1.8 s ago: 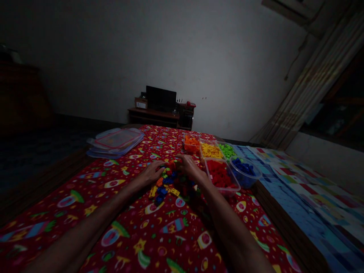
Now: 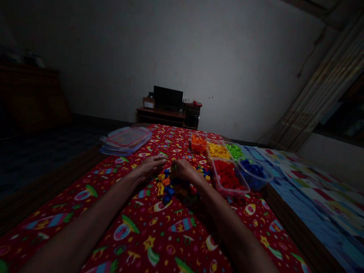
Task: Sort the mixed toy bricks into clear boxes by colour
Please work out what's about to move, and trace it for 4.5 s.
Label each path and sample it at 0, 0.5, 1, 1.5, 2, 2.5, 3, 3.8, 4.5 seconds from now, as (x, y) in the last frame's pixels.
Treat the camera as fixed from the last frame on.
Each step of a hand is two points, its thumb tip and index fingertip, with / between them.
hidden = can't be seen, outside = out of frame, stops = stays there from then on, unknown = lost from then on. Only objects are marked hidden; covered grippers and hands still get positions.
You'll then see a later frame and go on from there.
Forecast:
bunch of green bricks: hidden (172, 163) (185, 160) (242, 146) hidden hidden hidden hidden hidden
left hand: (169, 161)/(168, 160) (170, 150)/(174, 156) (171, 153)/(173, 150) (177, 177)/(181, 175) (175, 172)/(178, 170) (174, 177)/(180, 169) (168, 172)/(174, 169) (169, 169)/(169, 171) (168, 170)/(169, 168)
right hand: (173, 172)/(172, 170) (172, 157)/(170, 164) (179, 152)/(180, 157) (236, 148)/(237, 147) (222, 146)/(221, 145) (201, 166)/(197, 167) (194, 169)/(191, 170) (191, 170)/(187, 166) (182, 162)/(179, 158)

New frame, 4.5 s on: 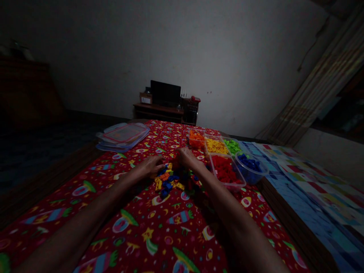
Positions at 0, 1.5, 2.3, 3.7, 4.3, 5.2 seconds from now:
pile of mixed toy bricks: (172, 180) (172, 180) (172, 180) (172, 180) (172, 180) (182, 177)
bunch of red bricks: (179, 160) (220, 152) hidden hidden hidden hidden
left hand: (166, 166)/(167, 163) (161, 158)/(164, 162) (166, 159)/(169, 161) (177, 163)/(178, 163) (186, 165)/(188, 162) (160, 195)/(167, 166)
right hand: (179, 157)/(176, 154) (218, 151)/(217, 153) (198, 173)/(193, 170) (188, 165)/(188, 162) (195, 156)/(195, 161) (195, 168)/(195, 164)

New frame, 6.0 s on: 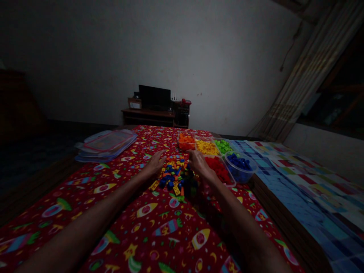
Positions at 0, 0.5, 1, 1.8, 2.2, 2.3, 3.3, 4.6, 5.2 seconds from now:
bunch of orange bricks: hidden hidden hidden hidden hidden hidden (183, 153) hidden (177, 148)
left hand: (167, 157)/(168, 152) (170, 163)/(173, 159) (166, 164)/(165, 165) (161, 168)/(163, 168) (164, 170)/(162, 170) (164, 170)/(162, 170) (174, 169)/(177, 169) unknown
right hand: (191, 159)/(185, 156) (183, 159)/(180, 159) (185, 167)/(183, 166) (179, 168)/(179, 167) (179, 168)/(179, 169) (180, 168)/(179, 170) (184, 153)/(181, 153) unknown

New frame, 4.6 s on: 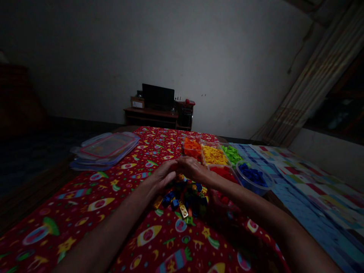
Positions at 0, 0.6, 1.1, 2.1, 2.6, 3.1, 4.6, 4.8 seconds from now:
bunch of orange bricks: hidden (184, 157) (186, 150) hidden hidden hidden hidden hidden

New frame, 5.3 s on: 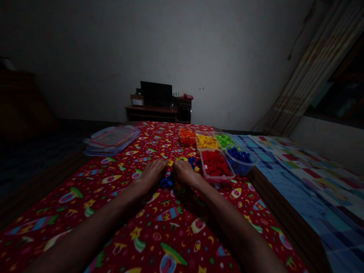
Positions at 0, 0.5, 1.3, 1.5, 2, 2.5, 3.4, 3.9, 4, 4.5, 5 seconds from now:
small orange brick: hidden hidden hidden hidden hidden hidden hidden (212, 148) (207, 142) hidden hidden
right hand: (175, 171)/(173, 170) (195, 156)/(193, 156) (219, 151)/(217, 152) (217, 160)/(217, 158) (215, 154)/(212, 153) (213, 158)/(211, 154) (215, 151)/(217, 151) (211, 149)/(213, 152) (207, 143)/(208, 147) (192, 124)/(193, 124) (212, 153)/(211, 156)

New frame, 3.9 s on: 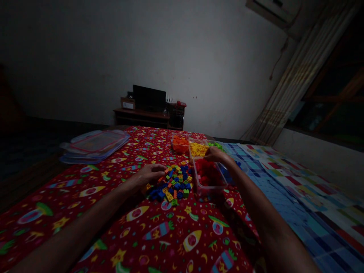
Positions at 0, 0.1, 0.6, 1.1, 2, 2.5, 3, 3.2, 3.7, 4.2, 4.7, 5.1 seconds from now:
clear box of orange bricks: (180, 144) (180, 144) (180, 144) (180, 144) (180, 144) (180, 144) (180, 144) (180, 144) (179, 144) (179, 145) (179, 151) (179, 152)
small orange brick: (205, 157) (200, 151) hidden hidden hidden hidden hidden hidden hidden hidden hidden hidden
small orange brick: hidden hidden hidden hidden hidden hidden (200, 168) (199, 157) hidden hidden hidden hidden
left hand: (167, 173)/(168, 173) (167, 173)/(167, 172) (166, 175)/(167, 175) (166, 175)/(168, 175) (166, 176)/(167, 175) (167, 176)/(167, 175) (167, 176)/(167, 175) (166, 176)/(167, 175) (166, 176)/(167, 177) (166, 176)/(167, 177) (166, 176)/(167, 176) (157, 166)/(157, 166)
right hand: (205, 158)/(206, 161) (200, 152)/(201, 156) (186, 132)/(187, 132) (205, 162)/(205, 165) (202, 172)/(204, 172) (203, 173)/(204, 174) (203, 171)/(203, 173) (200, 159)/(200, 160) (187, 142)/(186, 142) (187, 145)/(186, 147) (188, 154)/(188, 156) (179, 161)/(180, 163)

